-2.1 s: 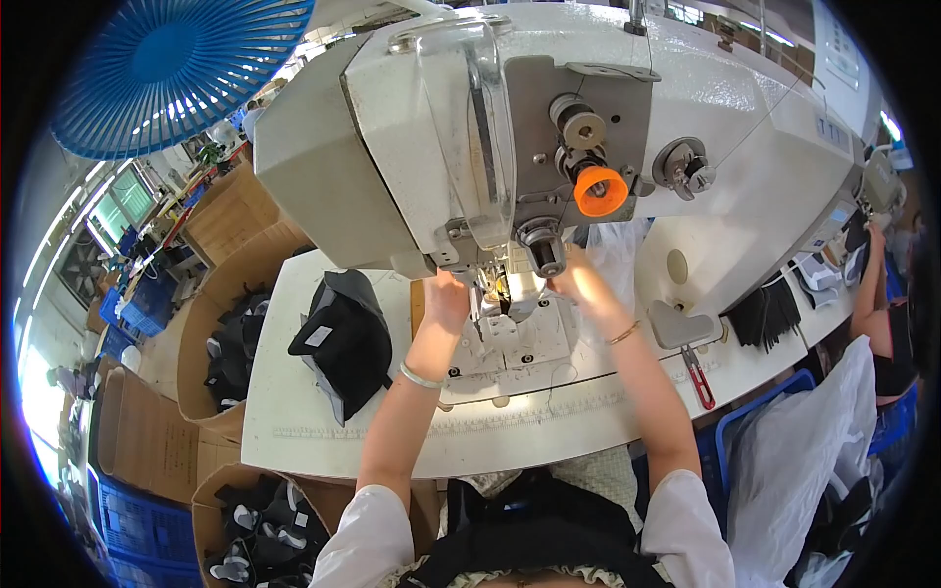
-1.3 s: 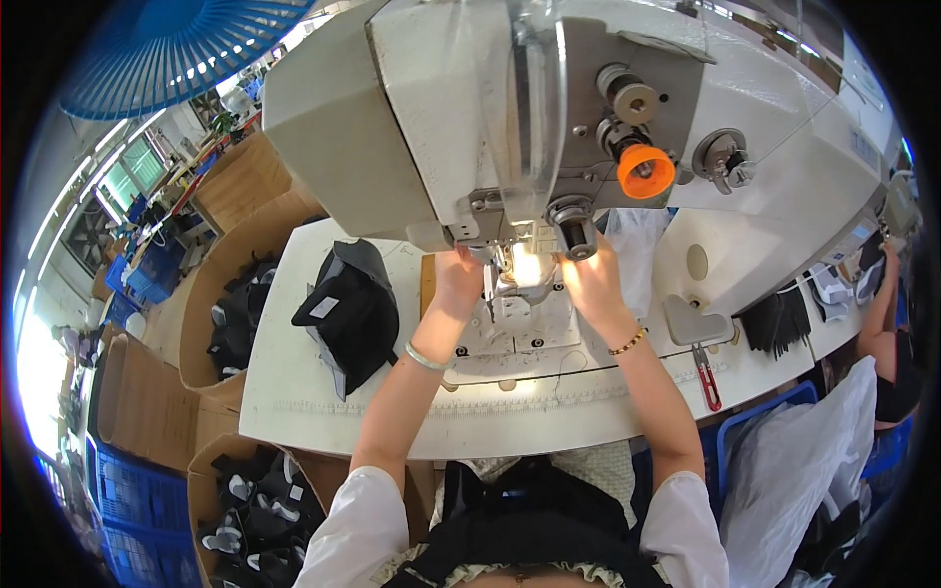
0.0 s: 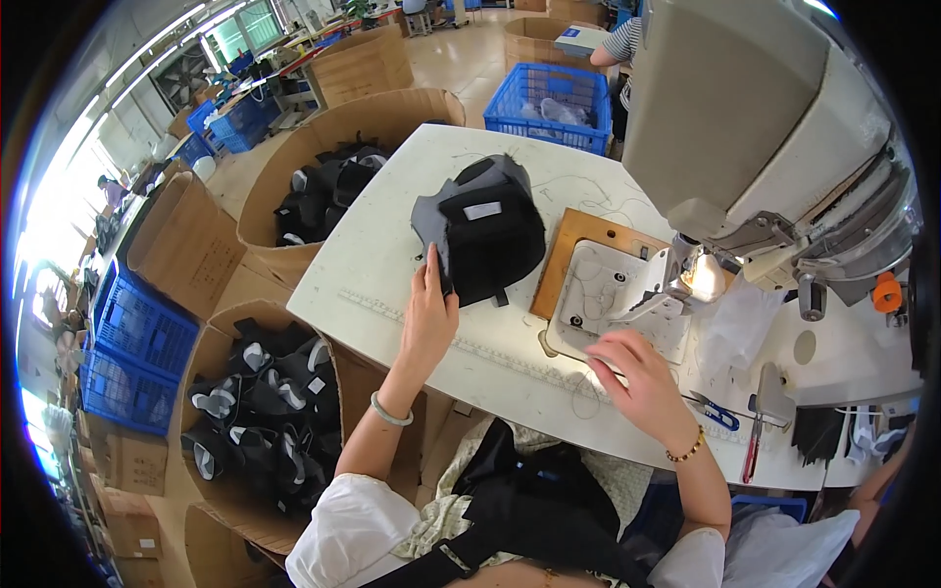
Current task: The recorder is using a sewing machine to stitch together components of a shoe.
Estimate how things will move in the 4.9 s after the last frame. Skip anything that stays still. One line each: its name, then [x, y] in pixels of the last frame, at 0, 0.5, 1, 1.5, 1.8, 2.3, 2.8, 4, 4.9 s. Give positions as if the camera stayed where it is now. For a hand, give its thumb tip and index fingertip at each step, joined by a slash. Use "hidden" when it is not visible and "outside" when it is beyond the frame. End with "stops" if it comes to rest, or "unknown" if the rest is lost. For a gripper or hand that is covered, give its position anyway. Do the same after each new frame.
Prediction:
black and grey shoe upper: [482, 232] [509, 228] [530, 216] [542, 219] [541, 213] [596, 249] [621, 257] [653, 271] [654, 279]
left hand: [454, 295]/[429, 248] [489, 311]/[506, 272] [536, 302]/[493, 254] [509, 290]/[526, 223] [512, 263]/[516, 200] [627, 195]/[640, 181] [614, 231]/[618, 230] [622, 264]/[649, 242] [608, 266]/[645, 250]
right hand: [592, 370]/[593, 350] [520, 266]/[506, 287] [586, 235]/[558, 238] [616, 267]/[593, 255] [622, 302]/[593, 292] [699, 247]/[693, 248] [706, 262]/[713, 251] [710, 302]/[710, 287] [817, 447]/[832, 418]

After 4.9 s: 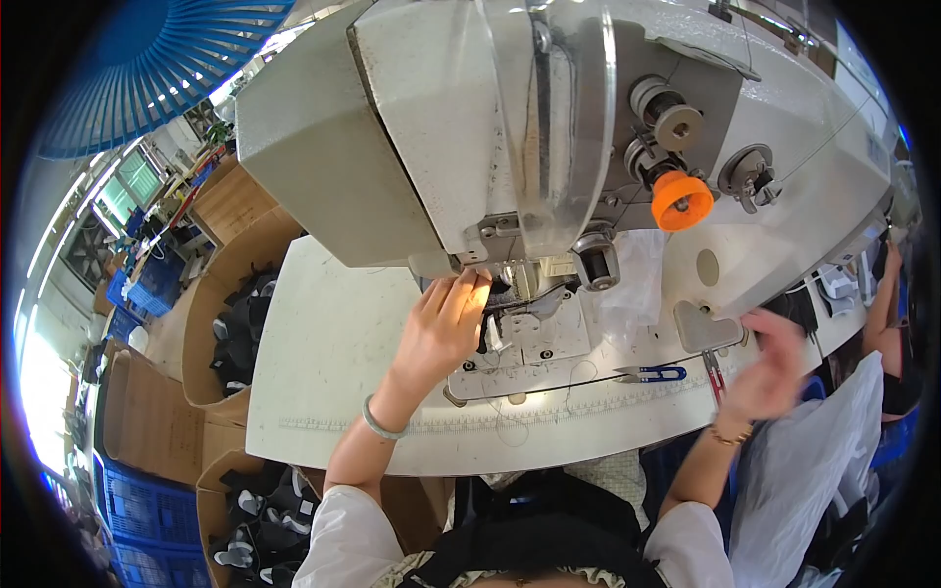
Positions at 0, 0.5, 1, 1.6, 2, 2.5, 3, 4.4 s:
black and grey shoe upper: [503, 301] [503, 300] [511, 300] [506, 294] [508, 304] [516, 310] [524, 302] [530, 301]
left hand: [461, 310]/[481, 281] [462, 310]/[482, 284] [464, 312]/[481, 282] [469, 316]/[485, 277] [469, 317]/[486, 282] [468, 318]/[488, 290] [461, 323]/[488, 291] [475, 323]/[496, 299]
right hand: [767, 357]/[768, 320] [883, 229]/[872, 217] [896, 268]/[904, 261] [564, 307]/[547, 292] [559, 313]/[547, 301] [558, 325]/[545, 304] [704, 342]/[707, 311] [898, 197]/[891, 187]

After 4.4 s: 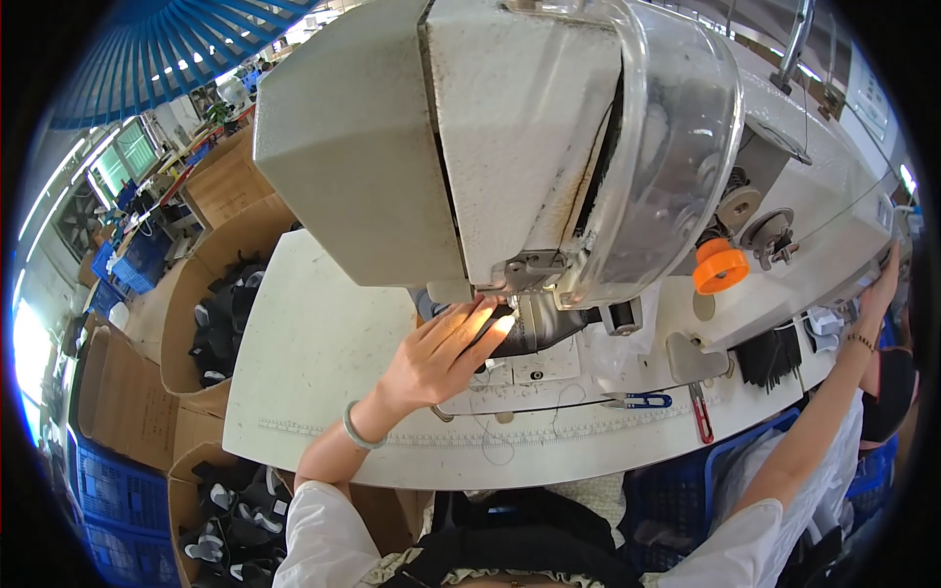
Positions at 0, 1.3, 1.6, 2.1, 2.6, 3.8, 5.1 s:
black and grey shoe upper: [529, 325] [526, 324] [522, 329] [517, 330] [517, 328] [506, 322] [481, 330]
left hand: [472, 342]/[496, 320] [470, 338]/[497, 320] [469, 339]/[497, 319] [465, 339]/[495, 320] [468, 337]/[494, 317] [467, 329]/[495, 314] [461, 316]/[479, 306]
right hand: [894, 244]/[888, 234] [898, 272]/[896, 268] [591, 363]/[580, 341] [561, 331]/[548, 322] [555, 335]/[558, 329] [567, 324]/[563, 323] [568, 321]/[565, 313]

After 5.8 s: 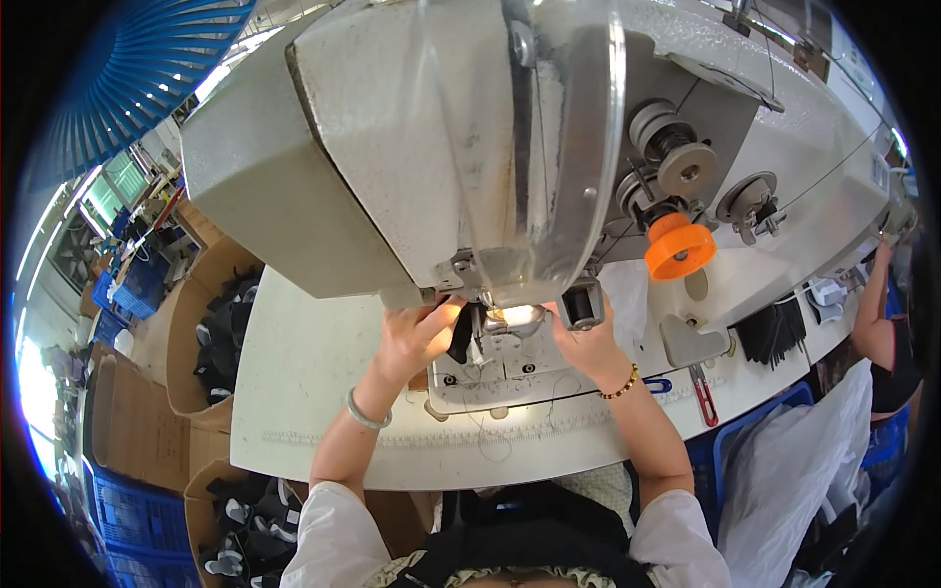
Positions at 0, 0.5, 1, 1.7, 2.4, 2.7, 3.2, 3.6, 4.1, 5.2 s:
black and grey shoe upper: [465, 329] [464, 326] [332, 400] [476, 492] [487, 497] [487, 499] [483, 504] [489, 489] [488, 484] [499, 501]
blue thread snips: [657, 387] [657, 387] [657, 387] [657, 387] [657, 387] [657, 387] [657, 387] [657, 387] [647, 397] [500, 402]
left hand: [442, 311]/[452, 303] [443, 305]/[451, 300] [281, 349]/[270, 336] [407, 425]/[419, 395] [419, 425]/[429, 397] [425, 419]/[429, 399] [429, 419]/[431, 397] [440, 415]/[438, 398] [447, 404]/[451, 394] [452, 414]/[456, 398]
right hand: [547, 309]/[541, 304] [552, 302]/[545, 293] [451, 407]/[450, 362] [514, 388]/[495, 408] [538, 380]/[493, 402] [510, 404]/[503, 392] [459, 405]/[453, 391] [575, 384]/[574, 370] [644, 394]/[640, 389] [500, 426]/[517, 396]

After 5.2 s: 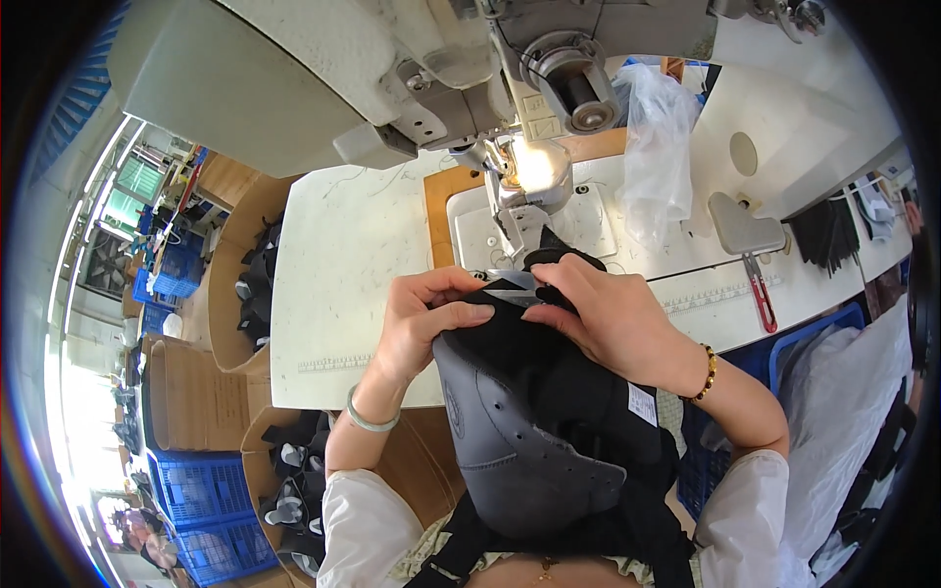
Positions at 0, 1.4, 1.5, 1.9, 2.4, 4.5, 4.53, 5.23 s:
black and grey shoe upper: [537, 412] [527, 385] [529, 386] [545, 389] [546, 394] [471, 352] [463, 353] [386, 247]
blue thread snips: [526, 287] [664, 287] [668, 290] [683, 303] stops
left hand: [479, 311]/[482, 293] [496, 294]/[489, 291] [500, 288]/[488, 289] [509, 298]/[493, 319] [505, 283]/[496, 312] [415, 303]/[391, 290] [413, 312]/[391, 294] [348, 303]/[351, 260]
right hand: [533, 320]/[549, 283] [625, 290]/[633, 254] [579, 288]/[580, 261] [565, 276]/[548, 276] [569, 284]/[551, 282] [493, 280]/[482, 248] [486, 287]/[473, 253] [482, 294]/[448, 291]

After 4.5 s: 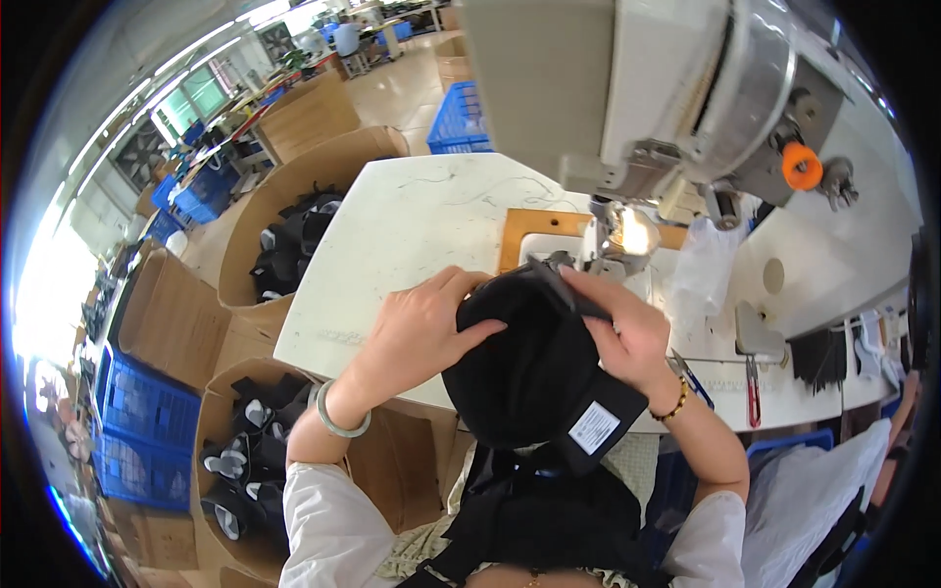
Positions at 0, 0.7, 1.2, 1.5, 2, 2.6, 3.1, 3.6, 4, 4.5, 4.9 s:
black and grey shoe upper: [529, 362] [482, 251] [461, 234] [493, 262] [497, 269] [497, 270] [495, 274] [497, 278] [498, 281] [472, 251] [467, 251]
blue thread snips: [694, 382] [694, 382] [694, 382] [688, 366] [588, 347] [551, 331] [553, 332] [548, 332] [558, 326] [622, 348] [681, 358]
left hand: [494, 313]/[479, 291] [428, 285]/[455, 248] [459, 281]/[479, 253] [480, 296]/[505, 272] [476, 305]/[508, 277] [482, 312]/[509, 283] [483, 315]/[505, 288] [477, 317]/[502, 289] [483, 317]/[500, 292] [432, 285]/[462, 250] [420, 263]/[427, 217]
right hand: [571, 312]/[572, 282] [540, 323]/[518, 309] [595, 364]/[578, 345] [683, 372]/[694, 359] [584, 361]/[587, 329] [539, 344]/[550, 322] [541, 343]/[550, 325] [534, 348]/[547, 329] [539, 342]/[556, 327] [611, 357]/[628, 341] [551, 357]/[570, 315]

